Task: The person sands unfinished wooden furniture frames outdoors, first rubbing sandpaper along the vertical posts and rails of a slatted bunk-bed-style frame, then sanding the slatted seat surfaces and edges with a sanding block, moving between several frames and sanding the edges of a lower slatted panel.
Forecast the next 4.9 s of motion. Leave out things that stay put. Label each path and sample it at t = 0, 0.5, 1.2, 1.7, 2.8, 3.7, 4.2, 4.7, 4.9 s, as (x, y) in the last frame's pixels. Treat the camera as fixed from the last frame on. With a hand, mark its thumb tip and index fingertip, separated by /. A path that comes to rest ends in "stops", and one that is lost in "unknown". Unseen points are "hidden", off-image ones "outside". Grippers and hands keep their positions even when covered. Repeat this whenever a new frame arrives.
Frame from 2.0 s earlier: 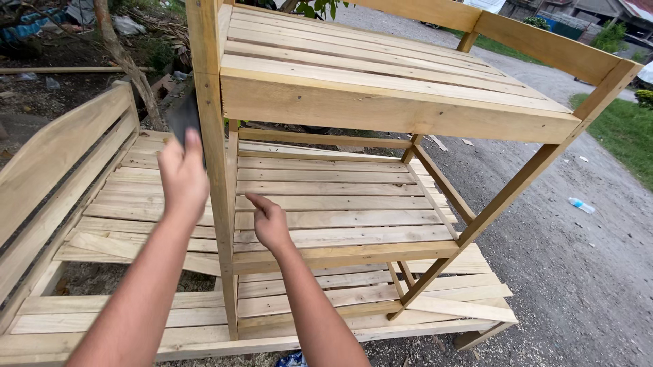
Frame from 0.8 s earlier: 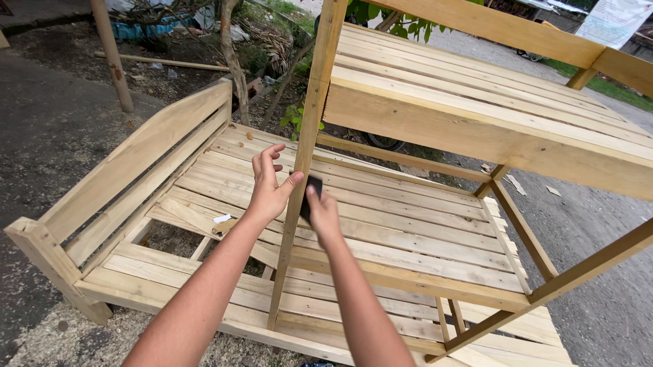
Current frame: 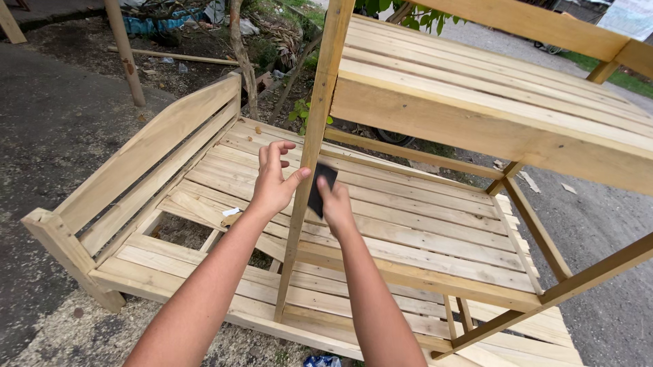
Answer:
black sandpaper with tan backing: (322, 187) (318, 199) (334, 158) (319, 194) (331, 175) (338, 167) (326, 192) (324, 198) (353, 174)
left hand: (309, 170)/(290, 145) (310, 171)/(290, 142) (310, 170)/(294, 146) (308, 167)/(301, 157) (310, 170)/(288, 140) (311, 171)/(286, 142) (311, 170)/(289, 145) (309, 171)/(285, 140) (308, 165)/(282, 135)
right hand: (320, 172)/(311, 175) (317, 180)/(314, 192) (333, 158)/(321, 169) (311, 184)/(312, 178) (328, 169)/(330, 162) (332, 159)/(333, 149) (317, 177)/(324, 167) (316, 188)/(323, 182) (347, 175)/(346, 168)

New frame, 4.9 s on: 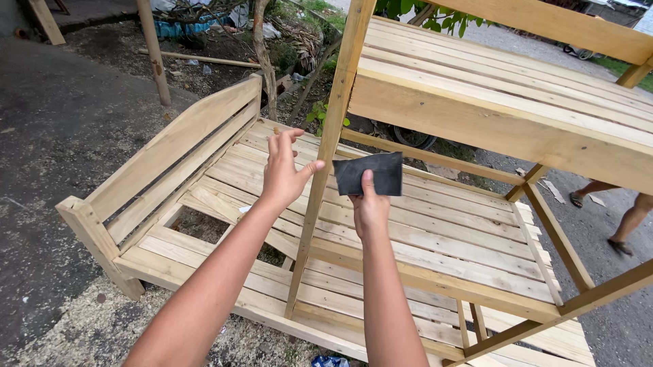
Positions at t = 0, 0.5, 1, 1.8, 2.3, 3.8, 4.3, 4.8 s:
black sandpaper with tan backing: (368, 174) (320, 182) (309, 200) (321, 177) (328, 161) (340, 118) (331, 131) (333, 125)
left hand: (324, 163)/(300, 133) (306, 158)/(333, 172) (310, 172)/(331, 188) (323, 158)/(305, 154) (326, 145)/(309, 140) (336, 108)/(316, 106) (330, 116)/(312, 114) (330, 112)/(313, 110)
right hand: (362, 175)/(361, 169) (315, 191)/(313, 203) (319, 198)/(314, 218) (326, 225)/(332, 214) (333, 215)/(336, 208) (319, 223)/(312, 212) (319, 221)/(311, 202) (320, 222)/(312, 202)

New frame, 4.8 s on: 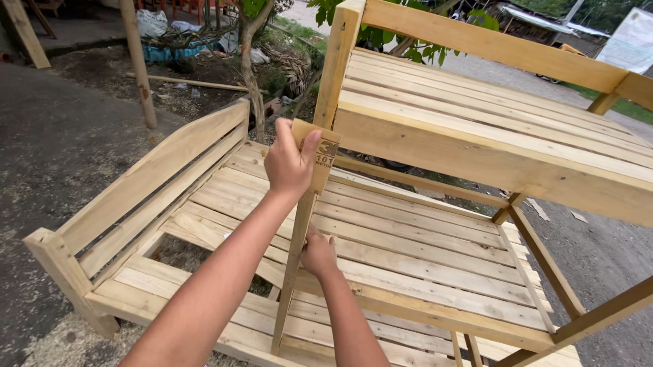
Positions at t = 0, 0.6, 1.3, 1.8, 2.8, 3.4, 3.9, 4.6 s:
black sandpaper with tan backing: (317, 153) (302, 192) (307, 184) (305, 203) (306, 197) (309, 208) (305, 211) (305, 216)
left hand: (314, 141)/(297, 138) (302, 177)/(283, 173) (310, 170)/(292, 165) (306, 187)/(288, 183) (302, 182)/(287, 181) (309, 188)/(292, 185) stops
right hand: (307, 249)/(298, 228) (304, 250)/(297, 229) (305, 247)/(298, 226) (304, 247)/(300, 232) (306, 249)/(299, 229) (304, 249)/(300, 232) (304, 248)/(299, 234) (330, 216)/(330, 197)

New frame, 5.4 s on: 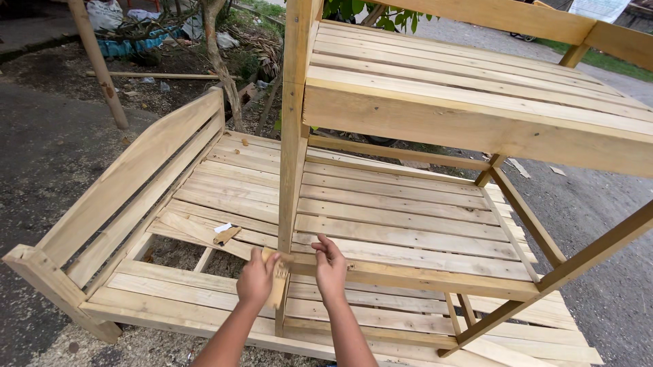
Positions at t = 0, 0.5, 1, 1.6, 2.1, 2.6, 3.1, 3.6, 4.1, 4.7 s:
black sandpaper with tan backing: (274, 276) (309, 284) (358, 263) (391, 268) (358, 269) (403, 272) (410, 270) (409, 267) (412, 261) (404, 268)
left hand: (279, 251)/(263, 253) (312, 254)/(325, 263) (342, 234)/(350, 244) (325, 253)/(320, 234) (332, 253)/(323, 234) (328, 249)/(319, 232) (375, 243)/(363, 225) (378, 251)/(370, 233) (369, 251)/(367, 234) (369, 249)/(365, 234)
right hand: (320, 253)/(319, 236) (332, 285)/(310, 261) (382, 271)/(365, 248) (393, 285)/(381, 260) (361, 286)/(353, 264) (402, 288)/(401, 261) (408, 285)/(406, 262) (400, 277)/(406, 256) (404, 270)/(405, 250) (409, 286)/(399, 262)

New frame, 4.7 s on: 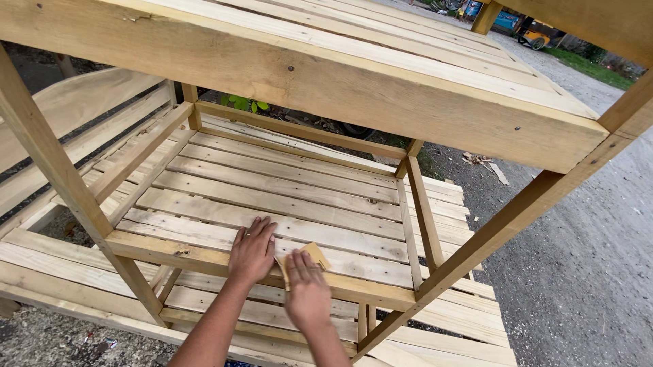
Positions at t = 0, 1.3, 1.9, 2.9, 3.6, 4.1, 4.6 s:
black sandpaper with tan backing: (303, 263) (332, 265) (324, 264) (369, 276) (351, 279) (346, 270) (354, 274)
left hand: (272, 238)/(273, 223) (272, 236)/(271, 223) (274, 238)/(274, 217) (321, 248)/(320, 229) (321, 254)/(318, 233) stops
right hand: (305, 283)/(298, 255) (338, 278)/(317, 259) (329, 279)/(317, 262) (371, 289)/(375, 261) (358, 284)/(361, 257) (360, 288)/(365, 254) (364, 298)/(368, 261)

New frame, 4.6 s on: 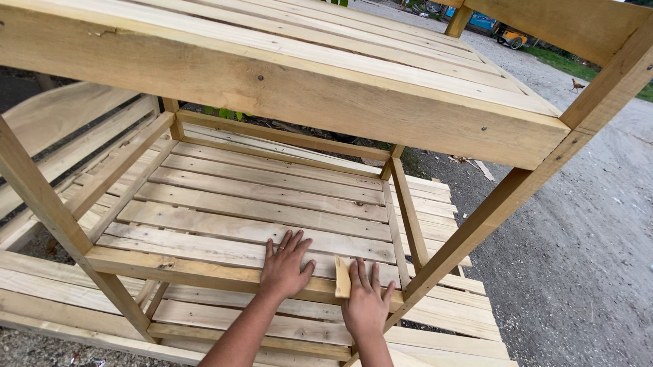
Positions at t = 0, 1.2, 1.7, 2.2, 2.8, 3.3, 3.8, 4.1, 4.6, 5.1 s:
black sandpaper with tan backing: (345, 277) (337, 285) (332, 292) (337, 271) (343, 298) (300, 292) (330, 296) (264, 293) (328, 288) (332, 279)
left hand: (312, 262)/(307, 239) (310, 261)/(305, 239) (308, 258)/(304, 239) (305, 258)/(303, 239) (302, 258)/(300, 240) (265, 232)/(273, 227) (255, 249)/(251, 232) (251, 246)/(251, 232) (254, 250)/(252, 235) (258, 250)/(255, 234)
right hand: (356, 301)/(358, 264) (347, 304)/(348, 265) (343, 305)/(343, 266) (346, 299)/(348, 262) (354, 309)/(356, 271) (320, 297)/(316, 272) (338, 295)/(336, 280) (298, 284)/(287, 269) (343, 297)/(342, 268) (339, 294)/(340, 266)

